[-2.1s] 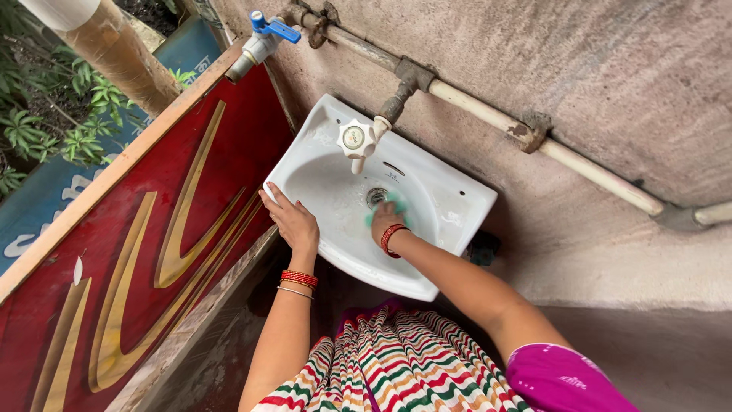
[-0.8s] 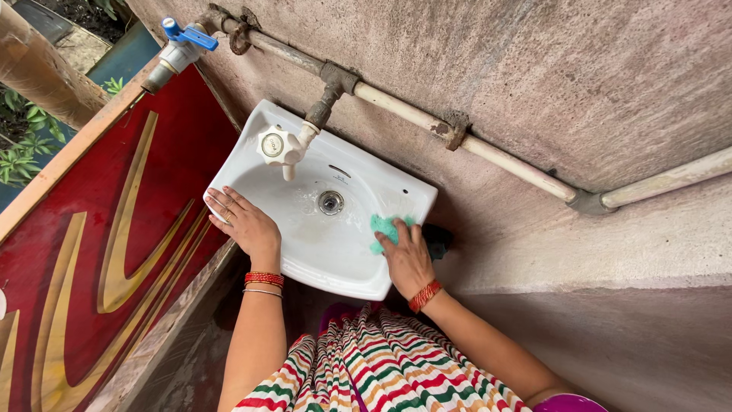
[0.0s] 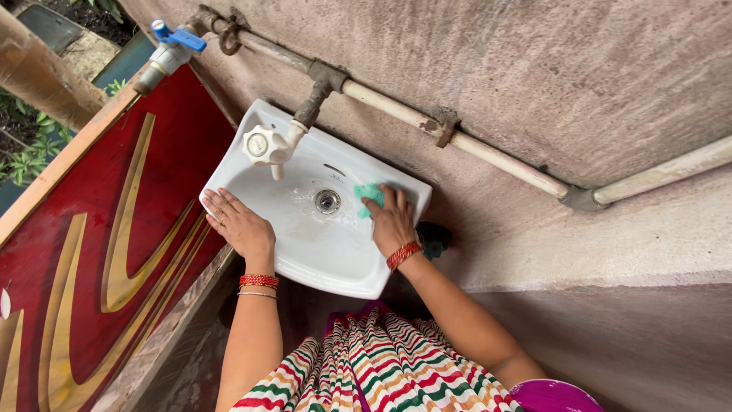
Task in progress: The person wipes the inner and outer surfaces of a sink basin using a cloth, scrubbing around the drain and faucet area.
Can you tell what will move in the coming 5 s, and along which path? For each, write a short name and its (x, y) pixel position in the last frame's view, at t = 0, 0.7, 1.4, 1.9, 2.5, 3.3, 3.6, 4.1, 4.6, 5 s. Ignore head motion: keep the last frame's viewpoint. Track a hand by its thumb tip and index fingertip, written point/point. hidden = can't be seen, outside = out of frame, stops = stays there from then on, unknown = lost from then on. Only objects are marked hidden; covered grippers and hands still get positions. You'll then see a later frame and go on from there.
green scrubbing cloth: (369, 198) (386, 217) (387, 214) (387, 223) (382, 203) (365, 179) (369, 179) (321, 157) (336, 163) (283, 129)
left hand: (245, 215)/(217, 189) (245, 218)/(216, 193) (247, 214)/(219, 193) (251, 214)/(221, 195) (250, 217)/(222, 195) (252, 216)/(223, 196) (250, 216)/(223, 196) (253, 215)/(224, 195) (255, 212)/(222, 195) (259, 208)/(226, 194)
right hand: (379, 219)/(364, 201) (393, 237)/(381, 215) (394, 229)/(377, 212) (401, 238)/(376, 223) (395, 220)/(375, 201) (373, 193)/(361, 187) (379, 193)/(366, 183) (332, 164)/(318, 161) (343, 172)/(333, 169) (286, 154)/(280, 133)

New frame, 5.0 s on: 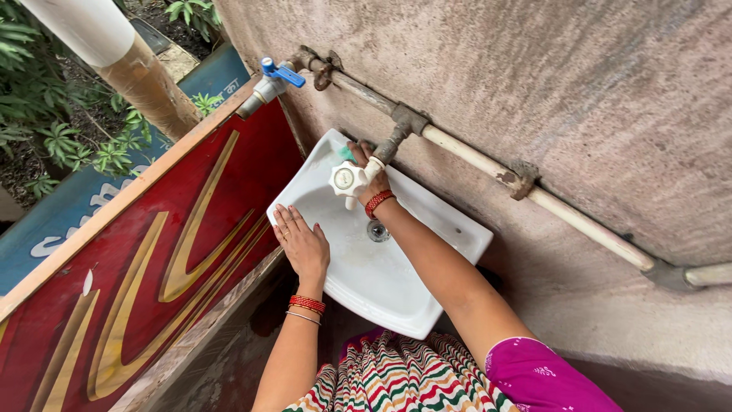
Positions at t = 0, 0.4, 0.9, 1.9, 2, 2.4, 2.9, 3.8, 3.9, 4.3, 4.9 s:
green scrubbing cloth: (349, 152) (337, 157) (413, 211) (424, 250) (426, 266) (438, 231) (432, 268) (480, 250) (472, 267) (477, 261) (423, 282)
right hand: (347, 176)/(345, 156) (345, 171)/(344, 146) (434, 221)/(420, 193) (422, 269)/(427, 238) (425, 288)/(430, 258) (437, 251)/(445, 227) (425, 282)/(426, 259) (465, 261)/(489, 245) (457, 280)/(480, 263) (462, 273)/(480, 258) (420, 298)/(427, 273)

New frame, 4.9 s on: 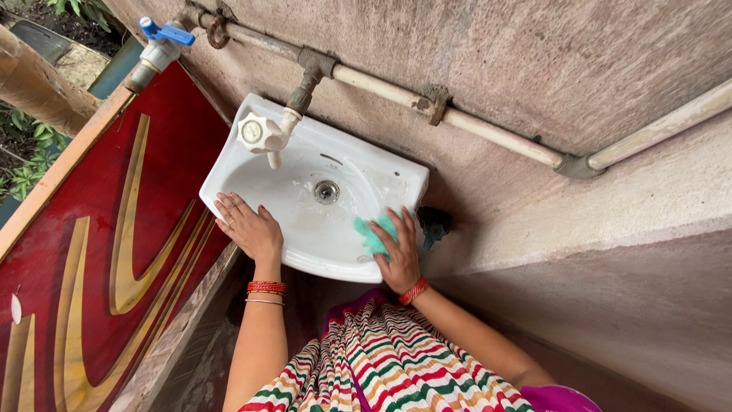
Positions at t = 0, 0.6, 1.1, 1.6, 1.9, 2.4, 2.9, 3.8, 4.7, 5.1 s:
green scrubbing cloth: (375, 233) (364, 254) (390, 258) (385, 282) (328, 274) (333, 261) (296, 247) (321, 255) (324, 254) (267, 231)
left hand: (261, 207)/(229, 194) (307, 243)/(282, 226) (399, 263)/(383, 240) (391, 293)/(389, 272) (328, 276)/(307, 261) (350, 263)/(312, 258) (310, 248)/(270, 247) (335, 256)/(293, 253) (339, 257)/(299, 251) (282, 232)/(242, 229)
right hand: (376, 249)/(376, 224) (360, 272)/(358, 245) (389, 204)/(377, 204) (391, 219)/(379, 218) (387, 219)/(378, 219) (384, 221)/(376, 221) (385, 223)/(376, 223) (382, 224)/(374, 225) stops

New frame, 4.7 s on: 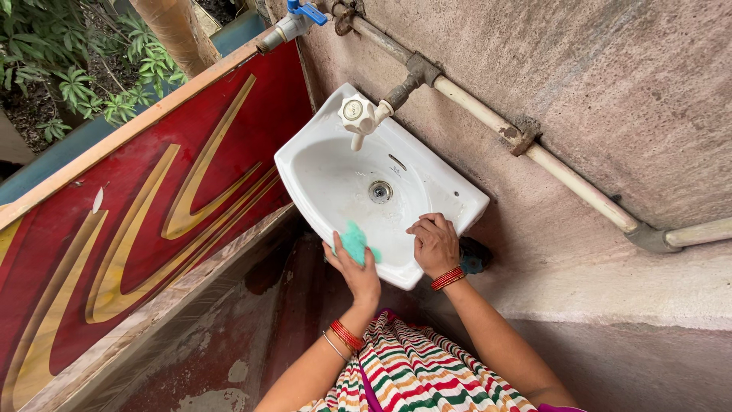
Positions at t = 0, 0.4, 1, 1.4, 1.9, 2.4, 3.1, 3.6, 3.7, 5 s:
green scrubbing cloth: (356, 243) (311, 205) (321, 215) (334, 228) (296, 185) (329, 216) (364, 235) (351, 230) (363, 242) (367, 236)
left hand: (368, 250)/(334, 232) (323, 211)/(290, 195) (333, 222)/(303, 202) (346, 232)/(310, 218) (308, 192)/(274, 174) (348, 230)/(324, 201) (366, 241)/(368, 213) (318, 201)/(312, 182) (318, 202)/(313, 183) (309, 206)/(305, 177)
right hand: (418, 234)/(410, 232) (416, 234)/(408, 232) (416, 234)/(408, 232) (415, 233)/(408, 231) (415, 235)/(407, 233) (414, 236)/(406, 234) (368, 243)/(369, 234) (356, 242)/(352, 231) (378, 248)/(374, 242) (378, 233)/(373, 229)

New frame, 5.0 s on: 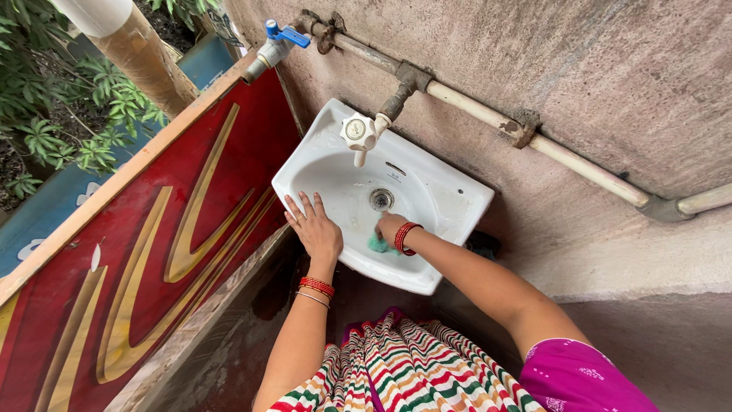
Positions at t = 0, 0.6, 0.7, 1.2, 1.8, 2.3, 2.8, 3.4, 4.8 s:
green scrubbing cloth: (380, 241) (379, 196) (375, 197) (387, 237) (344, 220) (375, 217) (363, 204) (373, 239) (391, 243)
left hand: (322, 223)/(314, 193) (323, 217)/(312, 191) (322, 217)/(310, 190) (319, 215)/(297, 191) (317, 214)/(297, 192) (317, 214)/(297, 192) (317, 213)/(298, 192) (315, 214)/(296, 193) (313, 208)/(284, 198)
right hand: (391, 237)/(385, 234) (373, 206)/(373, 196) (376, 214)/(368, 199) (399, 244)/(380, 235) (361, 236)/(337, 218) (387, 231)/(372, 213) (371, 225)/(361, 195) (383, 245)/(385, 239) (393, 241)/(386, 239)

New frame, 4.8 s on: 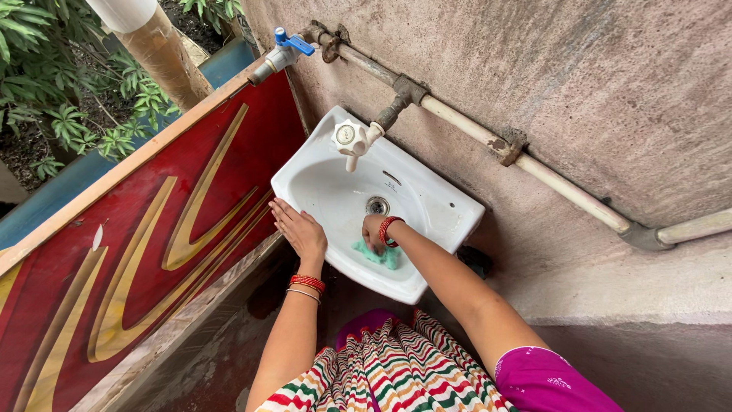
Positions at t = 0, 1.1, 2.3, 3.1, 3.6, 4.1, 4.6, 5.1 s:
green scrubbing cloth: (379, 252) (334, 225) (329, 218) (361, 210) (329, 223) (381, 228) (350, 194) (405, 240)
right hand: (381, 250)/(375, 248) (332, 236)/(331, 230) (327, 230)/(320, 217) (359, 218)/(352, 208) (337, 241)/(320, 220) (382, 223)/(374, 218) (350, 216)/(332, 202) (385, 252)/(384, 242)

